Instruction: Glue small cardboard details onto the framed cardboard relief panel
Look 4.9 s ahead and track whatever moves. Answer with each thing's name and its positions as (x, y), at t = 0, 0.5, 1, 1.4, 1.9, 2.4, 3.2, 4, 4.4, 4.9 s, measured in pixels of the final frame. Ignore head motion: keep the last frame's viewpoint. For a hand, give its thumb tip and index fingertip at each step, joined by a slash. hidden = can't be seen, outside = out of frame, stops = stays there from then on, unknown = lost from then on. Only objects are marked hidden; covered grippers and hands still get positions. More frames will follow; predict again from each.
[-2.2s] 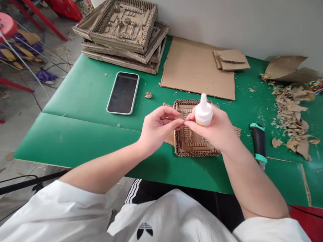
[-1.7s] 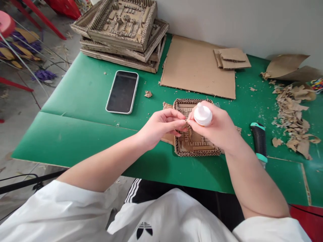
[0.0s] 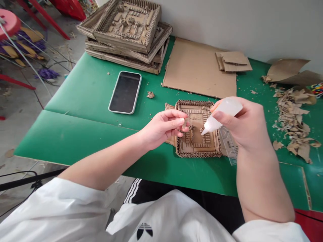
white glue bottle: (222, 115) (200, 136) (207, 133) (205, 132) (203, 133) (204, 130) (204, 128) (203, 130) (203, 132) (199, 128)
small cardboard detail piece: (184, 124) (185, 145) (184, 140) (183, 138) (182, 136) (182, 133) (181, 133) (181, 136) (183, 140) (190, 162)
left hand: (187, 122)/(185, 118) (188, 140)/(196, 129) (187, 136)/(195, 127) (186, 133)/(192, 127) (184, 132)/(191, 126) (184, 130)/(191, 123) (184, 130)/(191, 123) (185, 132)/(189, 129) (186, 137)/(189, 134) (192, 157)/(196, 157)
right hand: (209, 112)/(214, 113) (193, 133)/(194, 137) (194, 127)/(206, 133) (192, 129)/(206, 132) (190, 129)/(205, 131) (190, 126)/(209, 128) (192, 125)/(203, 126) (190, 127)/(200, 129) (189, 132)/(200, 132) (190, 121)/(197, 127)

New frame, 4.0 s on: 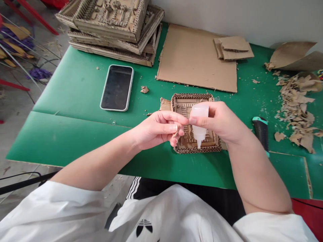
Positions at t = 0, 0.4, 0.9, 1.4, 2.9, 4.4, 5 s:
white glue bottle: (199, 124) (199, 127) (196, 122) (195, 131) (218, 107) (308, 55) (239, 96)
small cardboard detail piece: (176, 132) (178, 137) (186, 160) (176, 128) (182, 120) (188, 128) hidden
left hand: (179, 128)/(184, 124) (180, 133)/(184, 129) (188, 155)/(192, 154) (177, 123)/(179, 121) (184, 117)/(184, 114) (188, 124)/(187, 113) (190, 131)/(200, 121)
right hand: (185, 122)/(197, 123) (184, 127)/(197, 127) (184, 115)/(193, 121) (205, 130)/(185, 127) (215, 108)/(210, 102) (310, 69)/outside (228, 103)/(240, 96)

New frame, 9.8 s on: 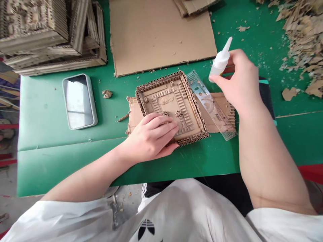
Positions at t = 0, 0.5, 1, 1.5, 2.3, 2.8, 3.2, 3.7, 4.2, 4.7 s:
right hand: (210, 80)/(217, 63) (209, 79)/(220, 62) (222, 72)/(239, 47) unknown

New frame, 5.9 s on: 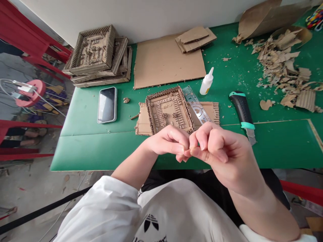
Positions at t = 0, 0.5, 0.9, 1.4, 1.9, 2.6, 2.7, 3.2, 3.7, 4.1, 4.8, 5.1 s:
left hand: (182, 151)/(179, 161) (185, 151)/(176, 160) (183, 136)/(173, 153) (165, 139)/(165, 153) (176, 155)/(169, 157) (180, 161)/(169, 160) (181, 160)/(171, 161) unknown
right hand: (194, 152)/(223, 164) (198, 159)/(224, 180) (204, 142)/(236, 157) (199, 136)/(209, 139) (193, 156)/(222, 162) (191, 159)/(221, 161) (191, 158)/(221, 163) (197, 164)/(228, 177) (192, 159)/(224, 167) (193, 159)/(224, 168) (208, 154)/(239, 176) (200, 152)/(224, 166)

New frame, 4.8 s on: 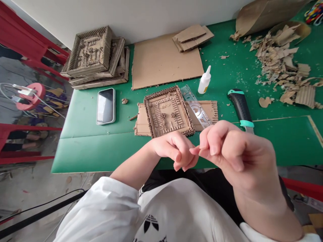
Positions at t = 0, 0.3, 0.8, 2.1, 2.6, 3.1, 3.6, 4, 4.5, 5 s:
right hand: (205, 154)/(236, 176) (197, 152)/(221, 166) (194, 152)/(213, 161) (195, 138)/(195, 134) (194, 140)/(193, 137) (185, 143)/(189, 141) (200, 146)/(193, 154) (182, 153)/(186, 153) (182, 153)/(188, 152) (190, 146)/(189, 149)

